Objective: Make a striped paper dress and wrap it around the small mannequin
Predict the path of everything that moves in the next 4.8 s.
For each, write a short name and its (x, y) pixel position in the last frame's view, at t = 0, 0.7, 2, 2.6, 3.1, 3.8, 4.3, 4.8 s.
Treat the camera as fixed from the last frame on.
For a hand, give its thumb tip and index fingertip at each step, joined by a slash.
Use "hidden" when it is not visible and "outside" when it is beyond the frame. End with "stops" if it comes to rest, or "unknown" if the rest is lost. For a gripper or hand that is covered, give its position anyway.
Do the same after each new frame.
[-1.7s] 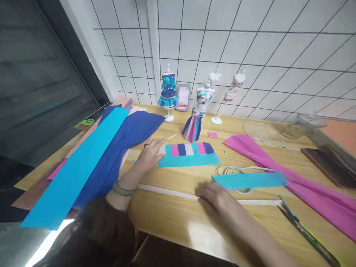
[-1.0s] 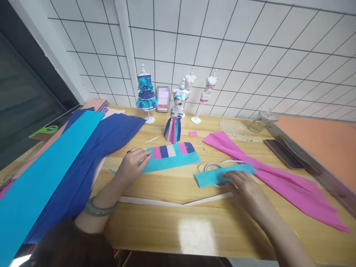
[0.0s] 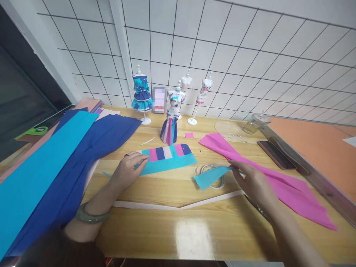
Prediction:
short turquoise paper strip: (217, 174) (224, 175) (192, 220) (188, 220) (186, 223) (183, 222) stops
left hand: (147, 160)/(151, 159) (147, 160)/(151, 159) (190, 193)/(188, 182) (191, 198)/(188, 188) (193, 201)/(188, 191) (188, 204)/(188, 196) (186, 206)/(187, 197) (186, 206)/(187, 197)
right hand: (234, 169)/(228, 162) (242, 185)/(237, 180) (207, 177)/(208, 183) (207, 176)/(207, 180) stops

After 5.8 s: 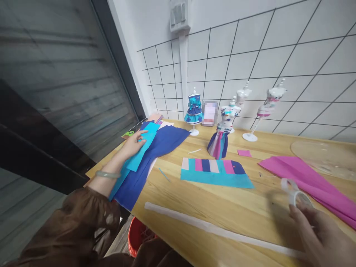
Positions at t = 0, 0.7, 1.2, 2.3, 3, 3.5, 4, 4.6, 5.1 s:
short turquoise paper strip: (142, 148) (152, 150) stops
white tape roll: (300, 200) (308, 196) (296, 200) (281, 221) (285, 211) (341, 209) outside (307, 178) (297, 177)
long narrow pale pink paper strip: (214, 229) (214, 229) (214, 229) (214, 229) (214, 229) (214, 229) (214, 229) (214, 229) (247, 259)
left hand: (148, 141)/(149, 133) (227, 182)/(227, 182) (270, 203)/(267, 204) (268, 228)/(268, 236) (233, 206)/(246, 208) (191, 174)/(202, 161) unknown
right hand: (292, 211)/(292, 212) (299, 217)/(294, 211) (281, 220)/(279, 216) (268, 250)/(254, 224) (276, 227)/(278, 229) (310, 224)/(313, 226) (328, 225)/(329, 225) (282, 194)/(285, 195) (281, 191)/(284, 192)

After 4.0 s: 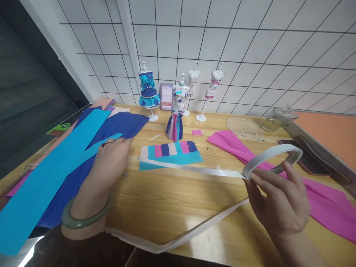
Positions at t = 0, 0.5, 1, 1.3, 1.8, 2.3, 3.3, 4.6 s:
white tape roll: (273, 161) (234, 146) (229, 146) (221, 149) (221, 150) (229, 146) (220, 156) (212, 165)
long narrow pale pink paper strip: (172, 245) (172, 245) (199, 218) (193, 221) (182, 208) (186, 191) stops
right hand: (243, 178)/(244, 178) (220, 162)/(221, 163) (220, 160)/(221, 159) (214, 161)/(214, 160) (215, 161)/(216, 159) (220, 158)/(222, 156) (213, 165)/(213, 165) (207, 169)/(207, 171)

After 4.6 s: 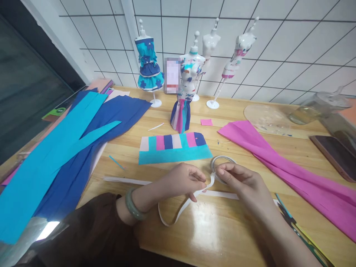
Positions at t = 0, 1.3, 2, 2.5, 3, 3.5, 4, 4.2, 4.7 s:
teal-handled thread snips: (284, 209) (284, 209) (285, 213) (279, 203) (220, 182) (217, 181) (218, 183) (218, 183) (286, 196)
left hand: (210, 187)/(207, 184) (213, 184)/(211, 171) (215, 186)/(211, 170) (216, 189)/(213, 171) (216, 189)/(213, 173) (215, 192)/(216, 174) (215, 193)/(217, 175) (216, 194)/(217, 172) (210, 190)/(208, 160)
right hand: (217, 171)/(217, 172) (217, 164)/(211, 160) (298, 235)/(289, 227) (285, 212)/(272, 205) (227, 188)/(223, 188) (219, 184)/(220, 185) (221, 186)/(220, 184) (223, 188)/(221, 183) (292, 206)/(295, 206)

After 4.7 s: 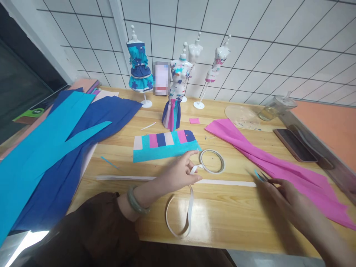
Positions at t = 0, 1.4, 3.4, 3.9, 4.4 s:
white tape roll: (212, 161) (220, 163) hidden hidden hidden
left hand: (201, 178)/(199, 153) (192, 164)/(192, 139) (131, 162)/(124, 136) (132, 161)/(127, 141) (131, 162)/(126, 140)
right hand: (264, 184)/(267, 185) (218, 168)/(222, 167) unknown

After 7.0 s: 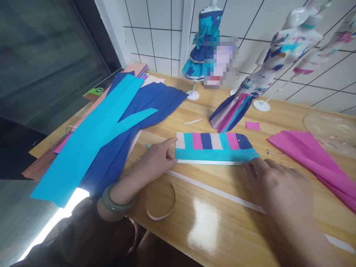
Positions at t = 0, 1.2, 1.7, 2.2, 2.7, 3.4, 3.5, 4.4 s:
white tape roll: (268, 162) (279, 164) (271, 174) (268, 180) (251, 180) (280, 206) (281, 203) hidden
striped paper panel with turquoise band: (214, 148) (214, 148) (204, 153) (209, 157) stops
left hand: (173, 160)/(178, 140) (173, 160)/(177, 139) (162, 153)/(164, 136) (177, 155)/(179, 132) (206, 166)/(209, 145) (219, 168)/(211, 140) (219, 167)/(211, 141) (229, 167)/(213, 136)
right hand: (251, 168)/(257, 174) (249, 167)/(257, 174) (244, 175)/(246, 182) (240, 180)/(243, 188) (242, 186)/(242, 188) (276, 202)/(271, 198) (278, 198)/(271, 196) (272, 203)/(268, 204)

